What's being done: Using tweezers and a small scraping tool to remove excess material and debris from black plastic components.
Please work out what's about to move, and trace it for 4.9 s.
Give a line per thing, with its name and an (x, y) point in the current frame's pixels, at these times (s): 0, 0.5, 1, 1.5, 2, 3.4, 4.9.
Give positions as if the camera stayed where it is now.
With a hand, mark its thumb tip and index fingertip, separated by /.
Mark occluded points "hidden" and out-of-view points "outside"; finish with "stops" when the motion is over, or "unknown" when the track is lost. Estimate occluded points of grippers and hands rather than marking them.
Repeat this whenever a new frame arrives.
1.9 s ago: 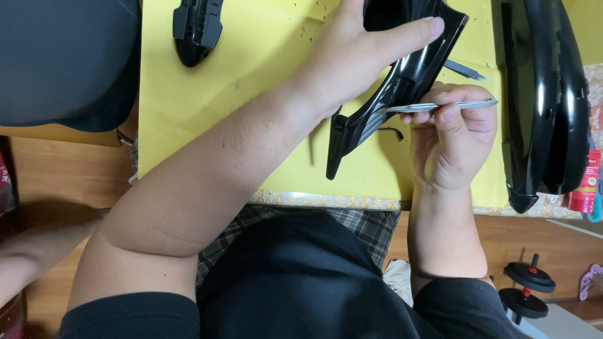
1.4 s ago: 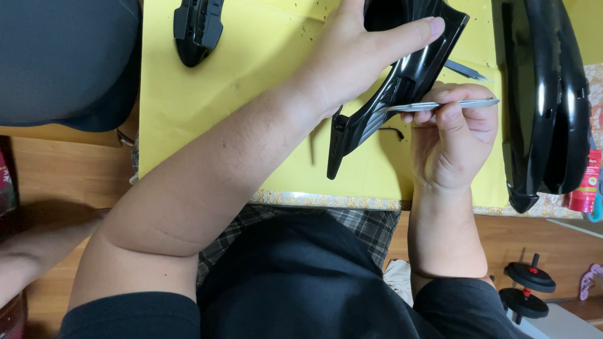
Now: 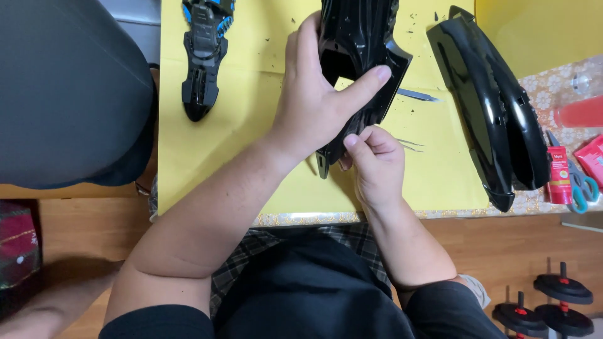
left hand: (380, 73)/(335, 21) (383, 77)/(329, 17) (383, 76)/(329, 18) (382, 76)/(330, 19) (380, 74)/(328, 18) (376, 83)/(329, 20) (375, 65)/(346, 51)
right hand: (348, 136)/(354, 154) (351, 138)/(355, 160) (350, 137)/(355, 158) (350, 136)/(356, 159) (353, 135)/(353, 159) (343, 145)/(347, 146) (357, 133)/(398, 52)

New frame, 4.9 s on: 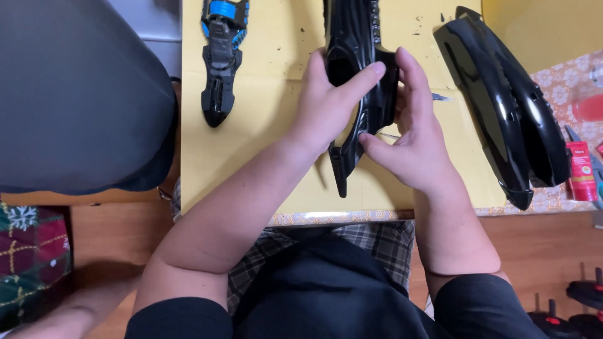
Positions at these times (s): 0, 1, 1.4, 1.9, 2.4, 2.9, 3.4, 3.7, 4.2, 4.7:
glossy black plastic shell with pointed fins: (361, 58) (357, 67) (359, 65) (366, 65) (366, 67) stops
left hand: (378, 68)/(350, 56) (377, 75)/(350, 67) (379, 74)/(351, 62) (385, 81)/(348, 47) (386, 83)/(347, 53) (386, 84)/(346, 50) (388, 87)/(339, 44) stops
right hand: (364, 134)/(399, 55) (362, 135)/(408, 56) (378, 125)/(416, 57) (361, 130)/(411, 55) (360, 134)/(409, 54) (359, 134)/(409, 56) stops

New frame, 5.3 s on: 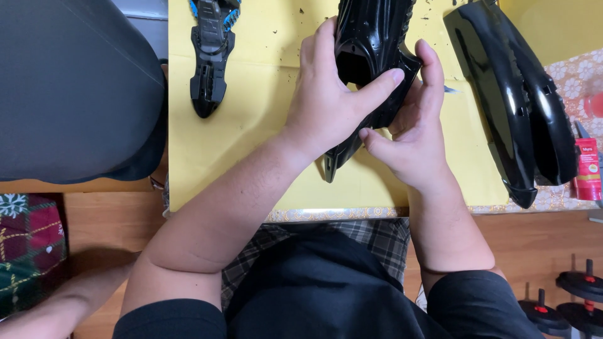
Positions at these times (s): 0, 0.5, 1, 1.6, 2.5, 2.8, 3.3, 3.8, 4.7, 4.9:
left hand: (396, 78)/(348, 28) (396, 77)/(346, 27) (395, 78)/(350, 27) (396, 79)/(348, 26) (397, 79)/(346, 25) (397, 79)/(347, 24) (397, 78)/(346, 22) (397, 78)/(344, 21) (386, 65)/(342, 22) (385, 66)/(343, 21)
right hand: (366, 130)/(421, 46) (363, 131)/(420, 46) (365, 129)/(421, 45) (366, 129)/(421, 45) (368, 127)/(421, 47) (366, 129)/(420, 47) (364, 127)/(421, 46) (366, 128)/(421, 46) (366, 119)/(394, 52) (363, 123)/(393, 53)

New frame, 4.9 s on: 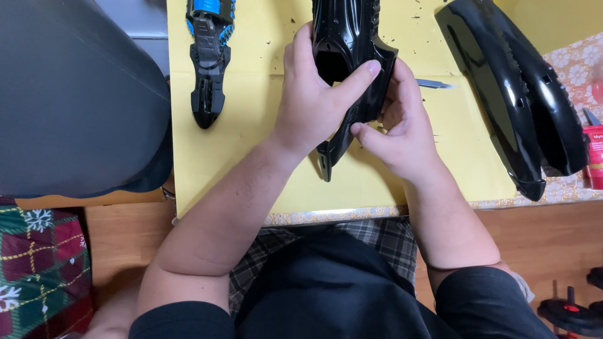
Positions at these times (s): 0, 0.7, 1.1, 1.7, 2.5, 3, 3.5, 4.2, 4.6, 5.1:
glossy black plastic shell with pointed fins: (353, 54) (341, 43) (341, 43) (349, 49) (332, 56) (356, 62) (359, 65) (349, 88) (349, 94) (346, 81)
silver metal tweezers: hidden hidden hidden hidden (401, 131) hidden hidden hidden (522, 79) (450, 87)
left hand: (371, 69)/(327, 29) (366, 64)/(303, 19) (367, 65)/(297, 15) (374, 69)/(307, 17) (343, 37)/(330, 15) (355, 47)/(351, 23) (352, 38)/(348, 40) (340, 59)/(347, 60) (342, 68)/(352, 74) (332, 46)/(352, 57)
right hand: (355, 125)/(378, 56) (353, 120)/(359, 129) (350, 118)/(357, 128) (376, 117)/(373, 113) (415, 80)/(411, 78) (381, 97)/(376, 62) (381, 102)/(377, 73) (440, 113)/(436, 115) (512, 91)/(511, 66) (470, 86)/(446, 84)

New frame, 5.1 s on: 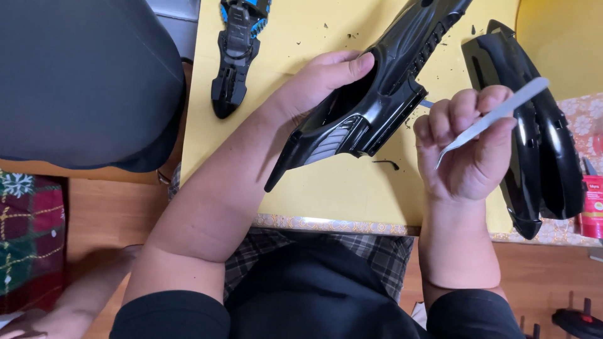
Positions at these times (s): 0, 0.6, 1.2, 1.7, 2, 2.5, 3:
glossy black plastic shell with pointed fins: (379, 94) (364, 22) (422, 58) (421, 121) (422, 136) (403, 92) (395, 101)
silver metal tweezers: (492, 118) (475, 99) (524, 88) (482, 110) (475, 82) (570, 65) (515, 68)
left hand: (374, 57)/(388, 71) (364, 67)/(348, 18) (417, 153)/(396, 160) (423, 159)/(466, 67) (463, 145)/(474, 79) (406, 95)/(398, 50) (391, 120)/(389, 62)
right hand: (509, 120)/(483, 114) (480, 92)/(469, 84) (513, 86)/(518, 75) (470, 127)/(481, 115) (466, 107)/(469, 94) (589, 55)/(577, 44) (523, 74)/(524, 66)

